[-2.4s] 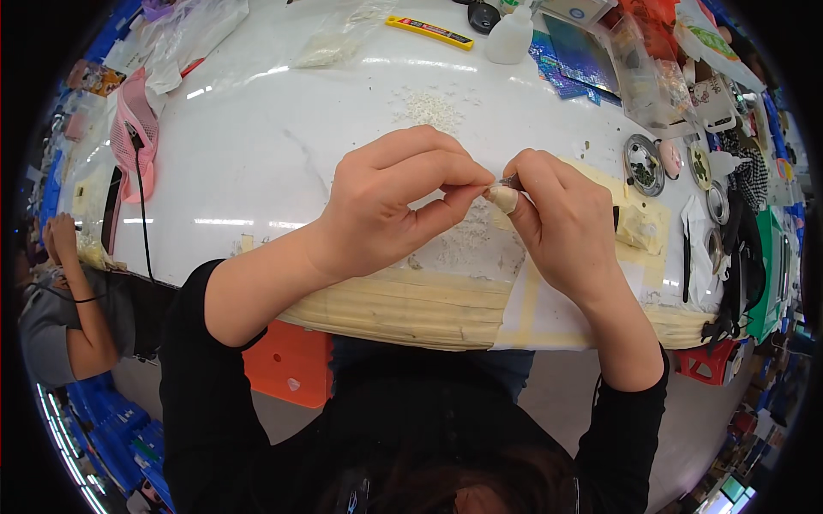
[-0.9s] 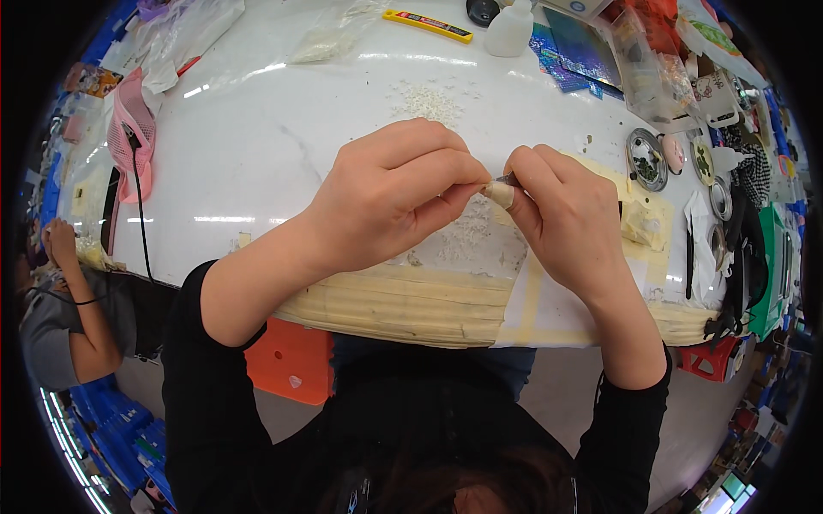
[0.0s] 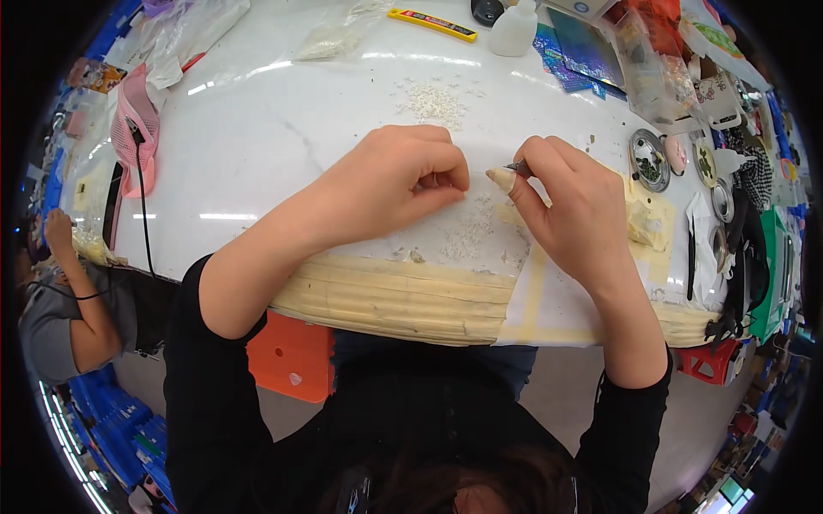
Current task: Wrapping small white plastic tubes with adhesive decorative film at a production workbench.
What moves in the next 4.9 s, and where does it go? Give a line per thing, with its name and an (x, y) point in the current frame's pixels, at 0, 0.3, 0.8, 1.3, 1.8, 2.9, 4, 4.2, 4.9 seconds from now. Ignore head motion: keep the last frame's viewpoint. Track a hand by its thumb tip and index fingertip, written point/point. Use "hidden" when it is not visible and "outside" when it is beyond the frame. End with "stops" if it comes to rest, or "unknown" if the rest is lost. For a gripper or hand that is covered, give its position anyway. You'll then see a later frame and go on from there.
small metal blade: (518, 167) (518, 169) (516, 170) (521, 168) (536, 167) (533, 195) (521, 182) (514, 185) (507, 188)
left hand: (452, 190)/(453, 184) (455, 211)/(458, 204) (457, 211)/(460, 203) (467, 204)/(468, 193) (469, 208)/(462, 199) (475, 184)/(478, 141) (472, 195)/(484, 182) (467, 192)/(483, 181) (461, 194)/(484, 180)
right hand: (511, 176)/(530, 172) (510, 177)/(528, 173) (510, 179)/(525, 175) (515, 176)/(529, 171) (518, 174)/(534, 168) (519, 201)/(504, 179) (491, 202)/(514, 184) (490, 201)/(516, 188) (505, 197)/(505, 186)

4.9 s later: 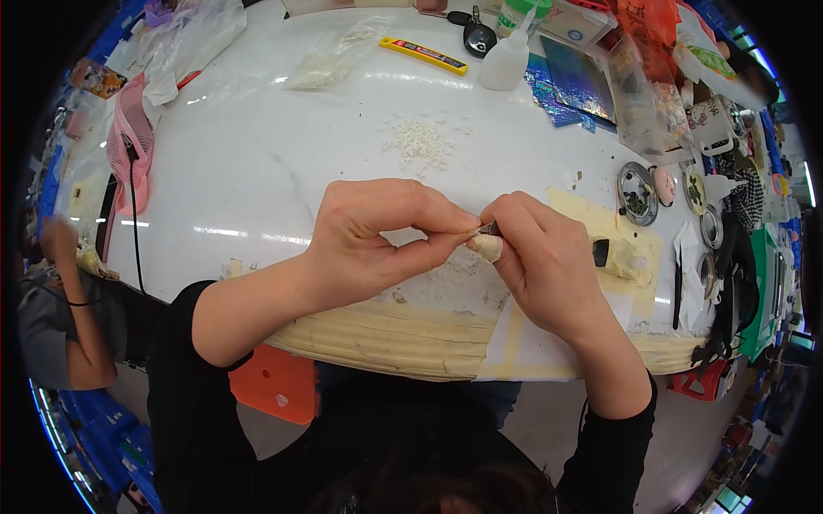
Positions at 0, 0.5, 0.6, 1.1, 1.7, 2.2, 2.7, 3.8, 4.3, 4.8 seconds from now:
small metal blade: (490, 229) (489, 234) (486, 238) (515, 256) (531, 261) (534, 245) (536, 242) (499, 216) (493, 223) (493, 225)
left hand: (444, 236)/(466, 224) (442, 237)/(463, 228) (443, 236)/(463, 227) (457, 237)/(465, 230) (460, 230)/(460, 236) (461, 227)/(469, 224) (458, 228)/(465, 229) (447, 227)/(460, 216) stops
right hand: (488, 238)/(488, 228) (498, 243)/(488, 232) (488, 245)/(489, 234) (504, 245)/(477, 213) (506, 247)/(489, 226) (501, 241)/(495, 225) (500, 239)/(493, 223) (478, 235)/(501, 216) (495, 230)/(499, 222) (487, 234)/(501, 229)

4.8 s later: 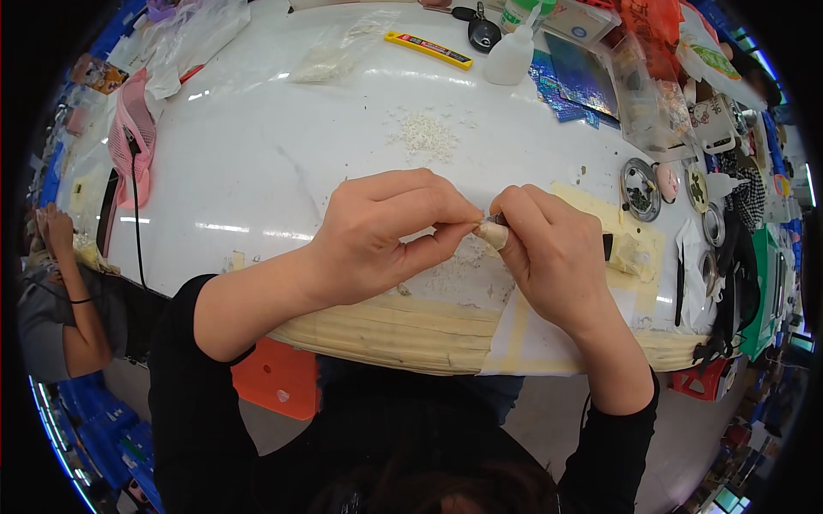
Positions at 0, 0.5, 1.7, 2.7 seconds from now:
small metal blade: (498, 218) (495, 224) (521, 240) (540, 214)
left hand: (452, 224)/(471, 216) (452, 226)/(467, 218) (452, 194)/(449, 202) (464, 239)/(460, 228)
right hand: (491, 228)/(505, 222) (490, 230)/(505, 226) (504, 225)/(502, 221) (516, 209)/(517, 203)

